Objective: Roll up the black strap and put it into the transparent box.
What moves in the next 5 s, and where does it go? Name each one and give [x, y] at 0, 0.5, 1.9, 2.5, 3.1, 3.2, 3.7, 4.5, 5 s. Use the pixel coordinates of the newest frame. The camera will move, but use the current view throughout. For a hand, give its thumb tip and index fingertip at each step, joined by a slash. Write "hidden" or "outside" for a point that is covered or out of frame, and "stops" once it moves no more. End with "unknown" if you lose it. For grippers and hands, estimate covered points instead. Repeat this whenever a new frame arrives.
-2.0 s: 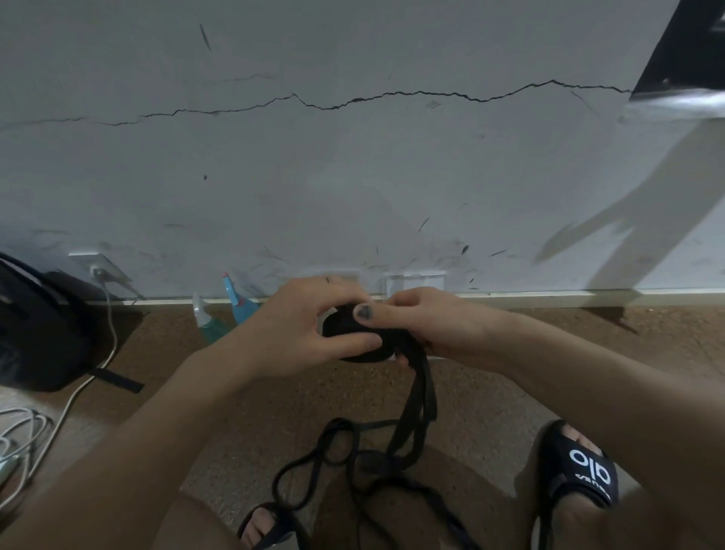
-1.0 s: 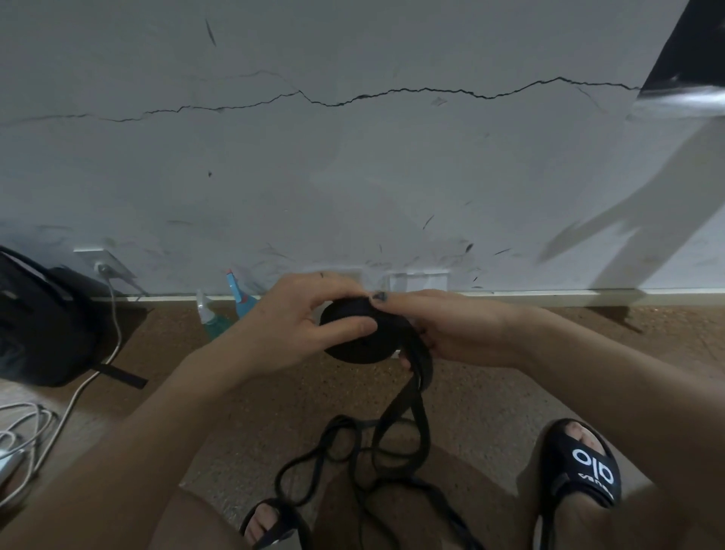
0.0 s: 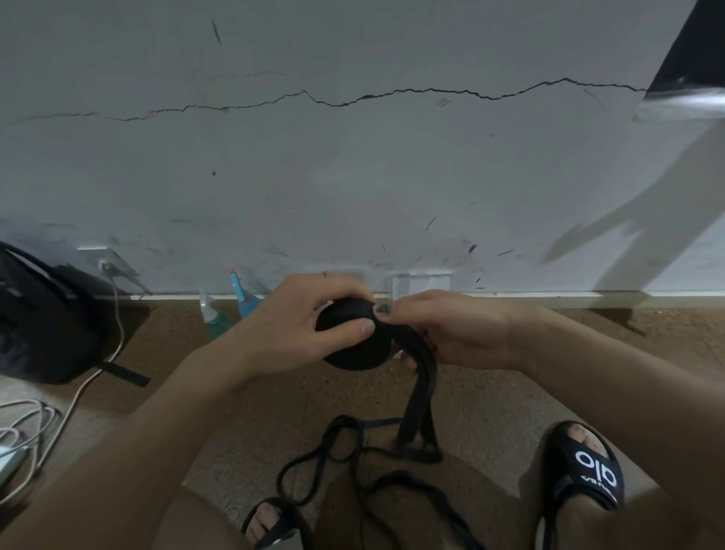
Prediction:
wide black strap: [358, 338] [364, 328] [354, 304] [355, 302] [372, 343] [370, 343] [356, 333] [325, 319] [322, 308]
left hand: [375, 319]/[380, 312] [379, 318]/[381, 305] [354, 271]/[362, 265] [355, 265]/[367, 258] [382, 325]/[388, 316] [379, 323]/[383, 315] [365, 303]/[371, 295] [335, 278]/[340, 279] [337, 266]/[336, 272]
right hand: [375, 314]/[367, 338] [367, 299]/[368, 330] [396, 300]/[404, 292] [383, 272]/[358, 306] [374, 308]/[364, 333] [379, 317]/[363, 331] [380, 293]/[370, 335] [398, 299]/[391, 315] [391, 313]/[378, 316]

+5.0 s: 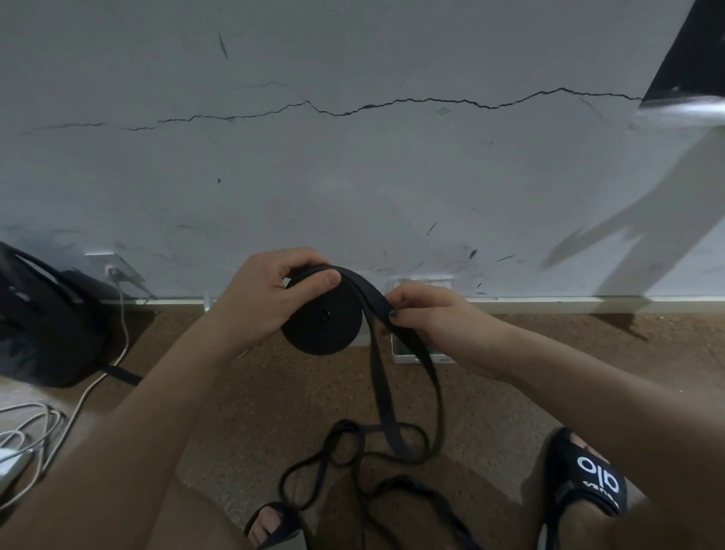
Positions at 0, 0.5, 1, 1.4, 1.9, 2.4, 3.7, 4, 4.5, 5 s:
wide black strap: [324, 312] [295, 292] [269, 273] [255, 269] [260, 273] [341, 332] [345, 319] [354, 340] [355, 349] [357, 340]
left hand: [338, 271]/[337, 277] [299, 252]/[305, 256] [262, 232]/[273, 240] [245, 229]/[259, 242] [253, 233]/[267, 244] [359, 302]/[360, 292] [349, 296]/[350, 287] [371, 322]/[368, 317] [377, 329]/[368, 325] [375, 329]/[369, 318]
right hand: [391, 317]/[378, 320] [409, 353]/[401, 347] [431, 345]/[431, 328] [426, 287]/[403, 286] [439, 281]/[429, 302] [376, 288]/[359, 285] [373, 289]/[363, 323] [363, 301]/[380, 336] [359, 308]/[361, 339] [363, 303]/[361, 342]

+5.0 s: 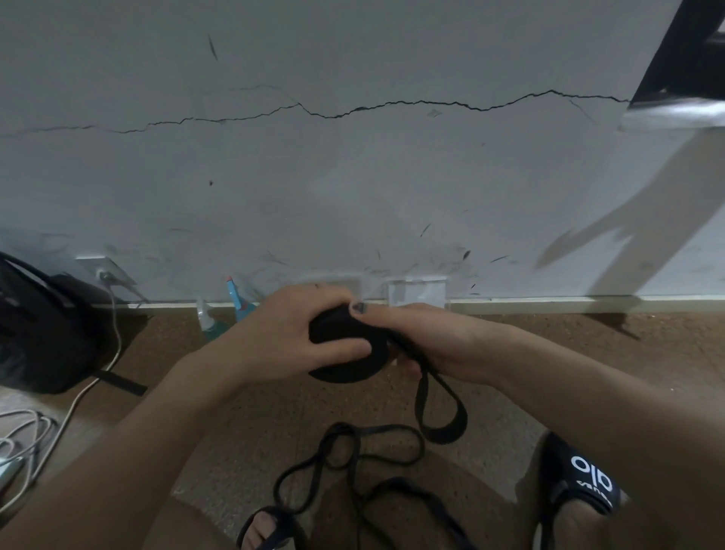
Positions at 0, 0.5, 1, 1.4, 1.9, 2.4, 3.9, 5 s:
wide black strap: [349, 344] [339, 355] [340, 338] [337, 323] [314, 304] [307, 285] [333, 325] [337, 326]
left hand: [367, 332]/[361, 321] [366, 336]/[359, 328] [358, 304]/[357, 300] [349, 274]/[348, 287] [317, 247]/[325, 267] [303, 229]/[316, 248] [332, 326]/[319, 321] [330, 333]/[329, 325]
right hand: [354, 306]/[353, 345] [356, 321]/[353, 343] [358, 286]/[341, 338] [363, 272]/[352, 316] [364, 270]/[351, 284] [353, 271]/[335, 264] [345, 317]/[351, 323] [344, 322]/[348, 331]

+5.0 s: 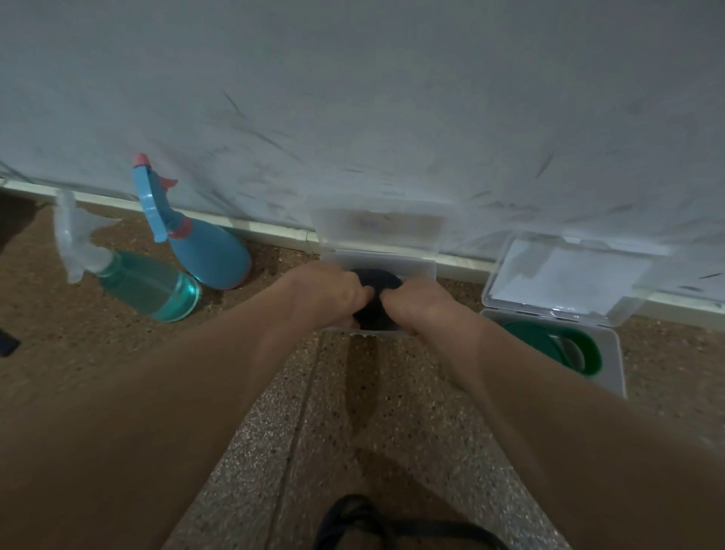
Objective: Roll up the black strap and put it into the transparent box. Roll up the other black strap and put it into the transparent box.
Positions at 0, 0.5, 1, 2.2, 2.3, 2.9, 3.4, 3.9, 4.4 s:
wide black strap: [375, 298] [375, 297] [366, 301] [384, 294] [385, 294] [380, 297] [385, 316] stops
thin black strap: [379, 526] [379, 526] [379, 526] [379, 526] [379, 526] [379, 526] [352, 539] outside hidden
left hand: [360, 313]/[358, 292] [352, 316]/[351, 298] [356, 319]/[338, 303] [370, 312]/[377, 292] [370, 312]/[378, 294] [368, 317]/[357, 311] [388, 335]/[372, 324] outside/[402, 494] unknown
right hand: [391, 293]/[394, 309] [392, 314]/[404, 302] [390, 312]/[389, 281] [397, 327]/[383, 298] [398, 335]/[385, 304] [385, 336]/[386, 299] [363, 526]/[365, 460] outside unknown

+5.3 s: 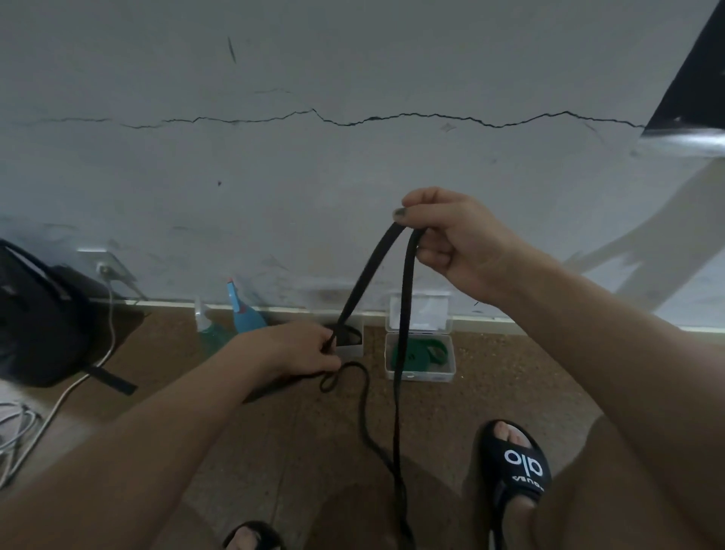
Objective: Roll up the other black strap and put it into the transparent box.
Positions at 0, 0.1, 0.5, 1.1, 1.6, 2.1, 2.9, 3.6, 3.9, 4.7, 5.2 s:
thin black strap: [399, 352] [393, 351] [406, 350] [372, 346] [351, 351] [349, 350] [349, 349] [352, 355] [360, 352] [352, 358] [386, 351]
left hand: [341, 358]/[331, 364] [344, 321]/[333, 339] [338, 290]/[342, 318] [391, 302]/[368, 315] [380, 287]/[374, 292] [362, 269]/[372, 277] [362, 267]/[374, 268] [369, 275]/[372, 275] [378, 283]/[382, 266] [381, 284]/[356, 298] [370, 275]/[380, 282]
right hand: [395, 222]/[408, 206] [391, 212]/[398, 208] [391, 215]/[393, 222] [383, 181]/[404, 223] [369, 225]/[399, 226] [374, 230]/[390, 238] [395, 241]/[389, 233] [364, 241]/[364, 256] [371, 221]/[378, 238] [374, 238]/[383, 242] [394, 223]/[396, 227]

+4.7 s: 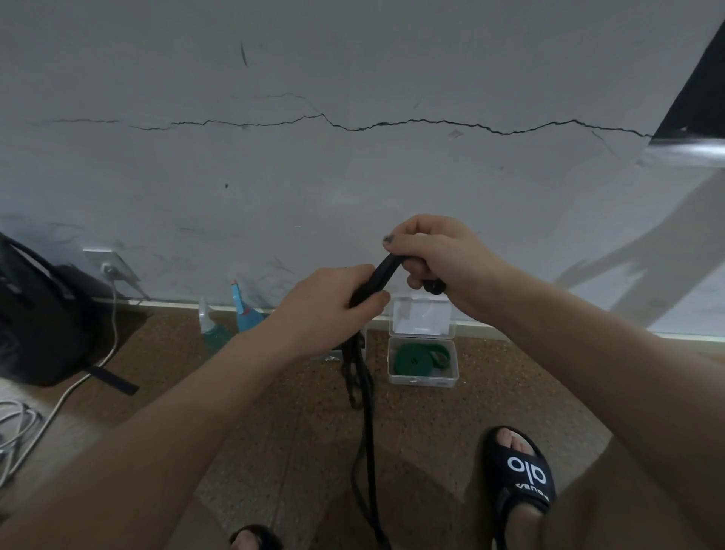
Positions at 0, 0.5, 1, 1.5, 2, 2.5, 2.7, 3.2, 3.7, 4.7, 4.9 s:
thin black strap: [362, 363] [396, 356] [385, 355] [390, 354] [363, 356] [368, 362] [369, 363] [370, 360] [366, 356] [367, 351] [357, 345]
left hand: [390, 289]/[365, 303] [380, 280]/[390, 287] [382, 270]/[396, 269] [397, 282]/[393, 262] [375, 278]/[380, 266] [392, 297]/[398, 277] [397, 297]/[383, 270] [383, 294]/[376, 277] [382, 294]/[369, 288] [380, 289]/[383, 280] [369, 275]/[378, 270]
right hand: [384, 243]/[393, 247] [404, 228]/[406, 233] [402, 224]/[401, 226] [413, 219]/[410, 222] [418, 253]/[410, 261] [370, 242]/[363, 277] [368, 222]/[368, 272] [370, 235]/[378, 268] [386, 244]/[392, 243] [411, 228]/[411, 228] [420, 237]/[418, 247]

